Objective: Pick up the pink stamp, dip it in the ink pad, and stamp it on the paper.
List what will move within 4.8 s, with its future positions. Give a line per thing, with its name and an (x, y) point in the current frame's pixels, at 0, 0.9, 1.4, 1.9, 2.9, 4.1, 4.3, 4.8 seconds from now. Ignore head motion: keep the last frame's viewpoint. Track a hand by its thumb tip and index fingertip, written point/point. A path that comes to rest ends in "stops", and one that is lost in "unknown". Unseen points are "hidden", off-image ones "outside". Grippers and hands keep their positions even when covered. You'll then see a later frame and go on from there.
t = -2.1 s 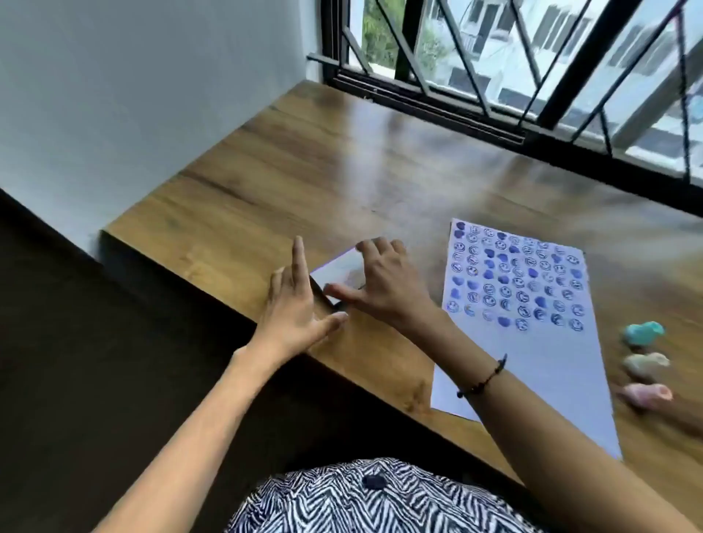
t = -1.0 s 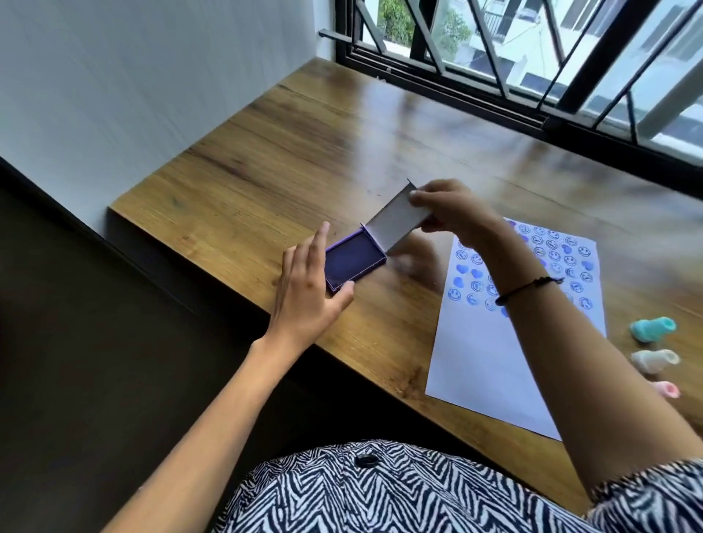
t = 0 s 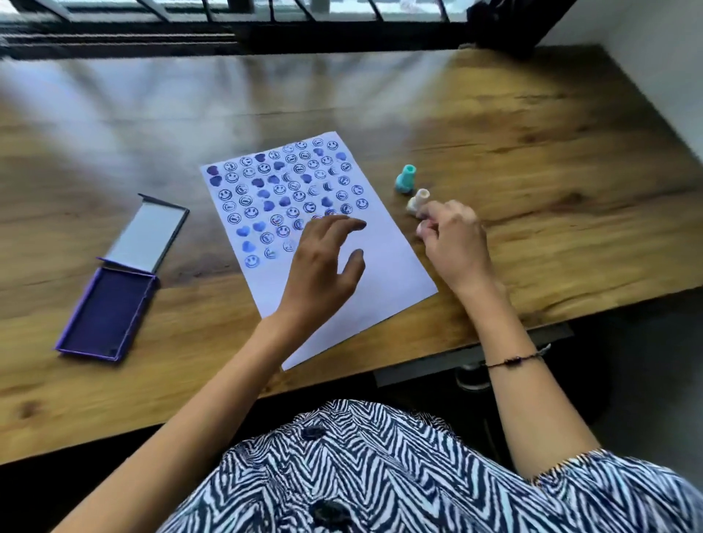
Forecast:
pink stamp: (425, 229) (115, 295) (76, 329) (78, 320) (81, 303) (346, 208) (346, 217) (333, 230)
pink stamp cap: hidden (111, 327) (47, 366) (47, 370) (53, 365) (312, 239) (334, 257) (333, 260)
left hand: (354, 248)/(358, 223) (110, 328)/(109, 315) (52, 369)/(44, 356) (54, 364)/(35, 356) (60, 362)/(40, 353) (311, 245)/(307, 230) (334, 255)/(328, 249) (331, 260)/(325, 255)
right hand: (430, 224)/(420, 209) (131, 287)/(111, 292) (74, 314)/(67, 319) (70, 335)/(73, 333) (87, 299)/(78, 306) (340, 208)/(337, 201) (345, 215)/(341, 210) (337, 218)/(329, 214)

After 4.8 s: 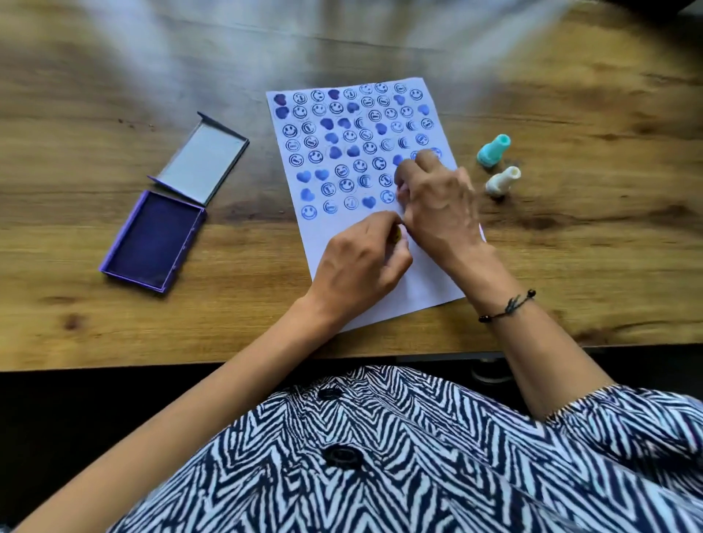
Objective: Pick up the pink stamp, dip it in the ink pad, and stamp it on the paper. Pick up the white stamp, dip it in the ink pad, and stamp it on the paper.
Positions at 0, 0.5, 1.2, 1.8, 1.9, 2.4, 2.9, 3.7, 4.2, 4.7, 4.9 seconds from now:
pink stamp: (403, 194) (455, 144) (409, 186) (290, 85) (256, 77) (249, 95) stops
white stamp: (502, 181) (502, 181) (502, 181) (502, 181) (502, 181) (502, 181) (504, 179) (216, 193) (129, 213) (154, 225) (163, 229)
pink stamp cap: (402, 230) (398, 224) (389, 187) hidden hidden hidden hidden hidden hidden hidden hidden
white stamp cap: hidden hidden hidden hidden hidden hidden hidden (191, 224) (83, 294) (106, 291) (104, 286)
left hand: (401, 229)/(393, 222) (402, 221)/(395, 211) (393, 192)/(395, 174) (284, 142)/(285, 121) (273, 142)/(271, 122) (309, 137)/(306, 114) (438, 184)/(444, 163) (186, 222)/(199, 226) (80, 295)/(84, 288) (97, 289)/(103, 278) (99, 285)/(102, 273)
right hand: (411, 182)/(403, 176) (457, 136)/(451, 128) (393, 179)/(404, 174) (276, 84)/(268, 75) (256, 62)/(242, 57) (334, 73)/(320, 26) (502, 176)/(512, 165) (216, 193)/(198, 191) (120, 222)/(112, 220) (126, 221)/(112, 222) (140, 215)/(131, 216)

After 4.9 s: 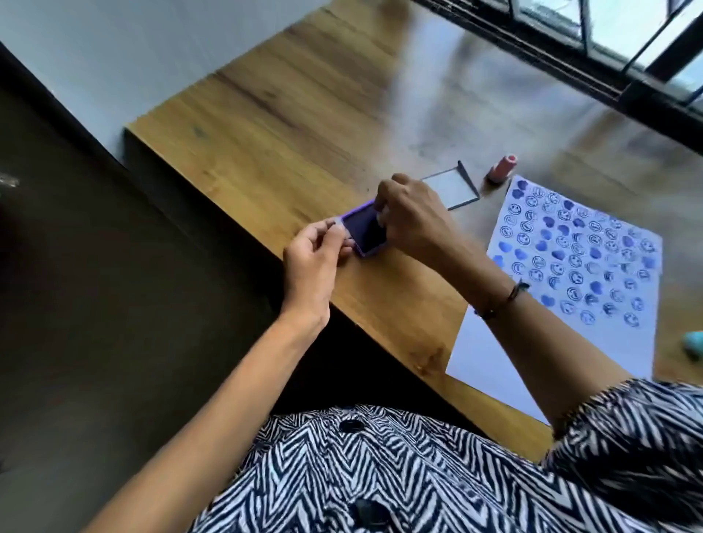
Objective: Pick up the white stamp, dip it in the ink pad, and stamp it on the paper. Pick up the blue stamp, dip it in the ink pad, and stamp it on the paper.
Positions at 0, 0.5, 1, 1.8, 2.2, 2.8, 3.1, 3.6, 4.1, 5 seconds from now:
white stamp: (381, 217) (495, 265) (631, 322) (612, 324) (625, 325) (686, 332) (609, 315) (545, 237) (492, 190) (497, 186)
turquoise blue stamp: (693, 343) (693, 343) (693, 343) (693, 343) (693, 343) (693, 343) (693, 343) (693, 343) (693, 343) (668, 313)
white stamp cap: (339, 226) (360, 219) (595, 333) (584, 345) (585, 346) (587, 323) (588, 307) hidden hidden hidden
left hand: (338, 224)/(346, 218) (358, 215)/(367, 216) (595, 335)/(592, 319) (587, 344)/(589, 322) (590, 348)/(593, 326) (587, 328)/(593, 319) (584, 309)/(605, 308) (530, 237)/(535, 235) (469, 213)/(476, 207) (603, 299)/(616, 287)
right hand: (387, 200)/(379, 197) (398, 206)/(391, 198) (626, 319)/(625, 310) (615, 319)/(620, 310) (633, 317)/(630, 306) (670, 324)/(692, 317) (602, 306)/(621, 303) (538, 237)/(544, 228) (508, 178)/(513, 164) (682, 314)/(688, 302)

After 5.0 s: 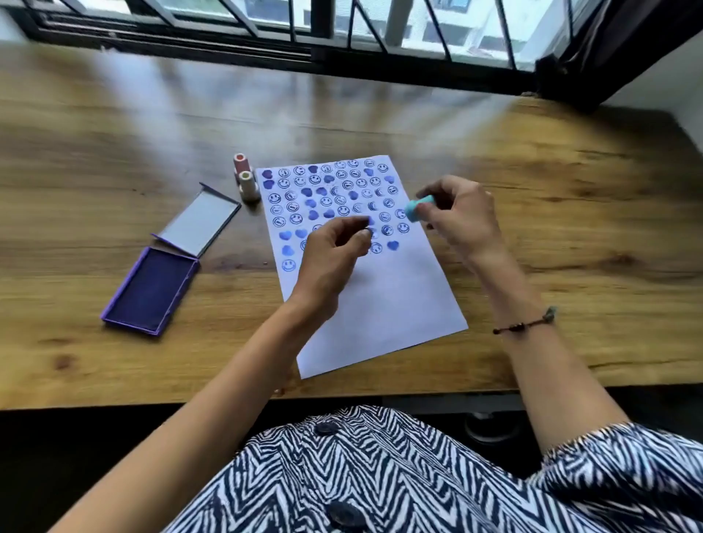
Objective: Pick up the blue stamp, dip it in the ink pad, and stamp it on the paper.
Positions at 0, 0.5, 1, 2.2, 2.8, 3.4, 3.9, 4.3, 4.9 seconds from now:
turquoise blue stamp: (420, 208) (220, 228) (126, 282) (122, 306) (183, 260) (420, 234) (408, 236) (406, 236) (445, 204)
turquoise blue stamp cap: hidden (216, 259) (95, 325) (90, 333) (97, 313) (394, 256) (389, 256) stops
left hand: (367, 231)/(370, 216) (210, 253)/(216, 253) (95, 324)/(95, 320) (80, 331)/(89, 322) (79, 311)/(102, 309) (396, 253)/(396, 259) (389, 256)/(389, 260) stops
right hand: (418, 207)/(416, 197) (231, 234)/(217, 222) (143, 270)/(130, 272) (132, 302)/(122, 298) (184, 262)/(175, 251) (416, 233)/(413, 224) (409, 234)/(408, 226) (410, 237)/(408, 228) (442, 202)/(437, 195)

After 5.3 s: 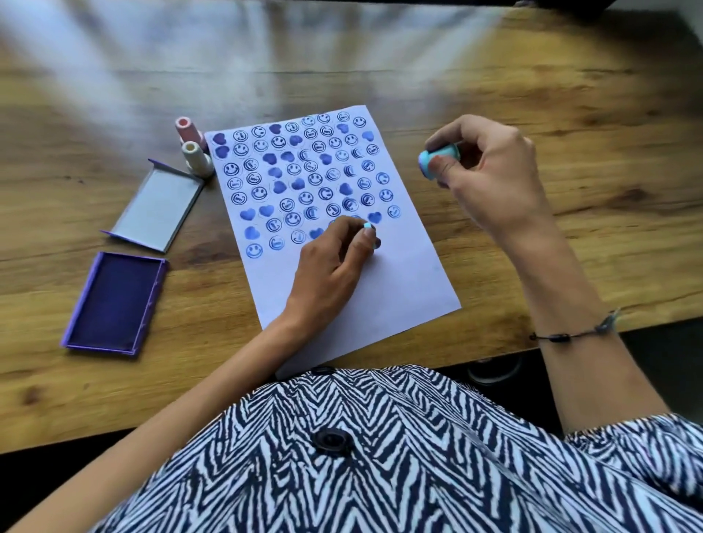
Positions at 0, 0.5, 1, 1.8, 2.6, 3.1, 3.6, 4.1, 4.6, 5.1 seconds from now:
turquoise blue stamp: (438, 160) (249, 209) (74, 331) (79, 278) (80, 314) (145, 265) (255, 261) (248, 268) (254, 243) (292, 289)
turquoise blue stamp cap: (368, 227) (218, 276) (72, 402) (54, 386) (48, 387) (112, 358) (273, 325) (260, 327) (253, 333) (247, 302)
left hand: (369, 227)/(372, 233) (200, 271)/(227, 268) (46, 409)/(75, 391) (23, 392)/(51, 373) (20, 390)/(48, 376) (94, 360)/(121, 343) (276, 325)/(266, 306) (256, 325)/(255, 316) (258, 340)/(258, 316) (249, 308)/(262, 294)
right hand: (429, 160)/(424, 149) (252, 210)/(235, 197) (86, 318)/(72, 320) (106, 283)/(84, 290) (103, 314)/(78, 321) (146, 270)/(126, 264) (255, 262)/(246, 251) (253, 261)/(242, 255) (250, 243)/(236, 235) (281, 290)/(275, 283)

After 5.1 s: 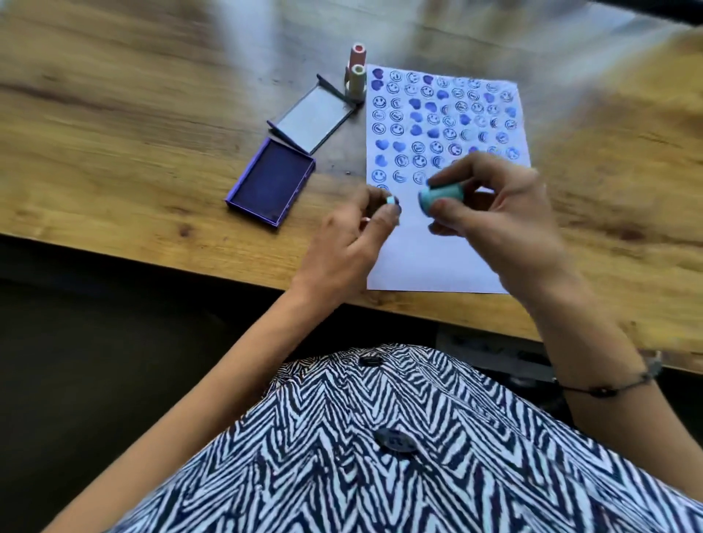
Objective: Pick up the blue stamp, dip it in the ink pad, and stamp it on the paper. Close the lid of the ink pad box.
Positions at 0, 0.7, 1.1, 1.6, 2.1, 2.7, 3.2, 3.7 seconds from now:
grey ink pad lid: (313, 117) (313, 117) (330, 95) (333, 98) (263, 59) (281, 170) (267, 193) (261, 191)
turquoise blue stamp: (440, 199) (411, 185) (328, 7) (322, 50) stops
left hand: (396, 205)/(402, 202) (395, 187)/(398, 189) (341, 95)/(307, 75) (336, 115)/(308, 89) (294, 101)/(256, 35) (202, 180)/(193, 120) (206, 184)/(193, 121) (211, 185)/(199, 126)
right hand: (423, 201)/(431, 187) (396, 190)/(400, 178) (330, 8)/outside (326, 36)/(308, 14) (275, 21)/(255, 86) (281, 213)/(284, 154) (267, 236)/(275, 173) (258, 233)/(272, 170)

